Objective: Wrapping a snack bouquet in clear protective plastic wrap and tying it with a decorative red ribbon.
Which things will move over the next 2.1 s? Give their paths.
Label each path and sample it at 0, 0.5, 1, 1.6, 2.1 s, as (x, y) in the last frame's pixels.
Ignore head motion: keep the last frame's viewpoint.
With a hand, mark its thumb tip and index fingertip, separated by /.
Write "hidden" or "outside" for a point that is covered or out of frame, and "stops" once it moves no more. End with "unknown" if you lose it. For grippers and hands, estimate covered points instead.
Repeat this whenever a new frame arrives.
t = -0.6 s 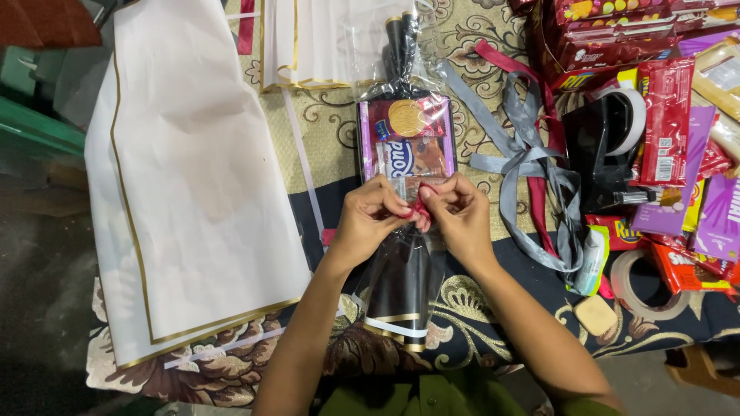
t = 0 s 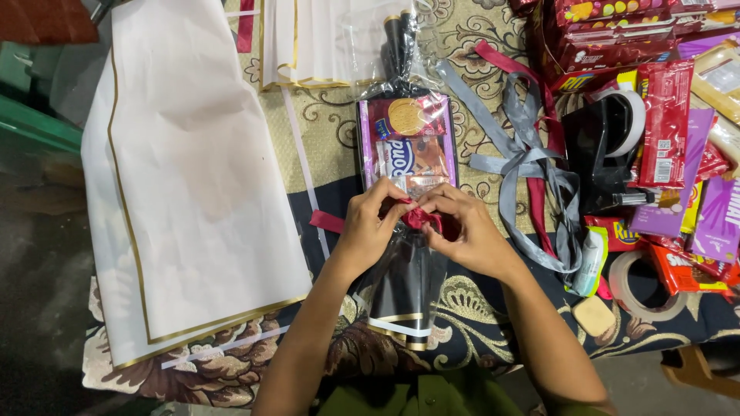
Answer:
left hand: (412, 203)/(401, 203) (390, 201)/(377, 203) (355, 194)/(342, 176) (372, 190)/(372, 192) (352, 211)/(335, 243)
right hand: (419, 227)/(416, 218) (439, 218)/(441, 217) (475, 204)/(472, 199) (467, 181)/(468, 184) (468, 211)/(474, 237)

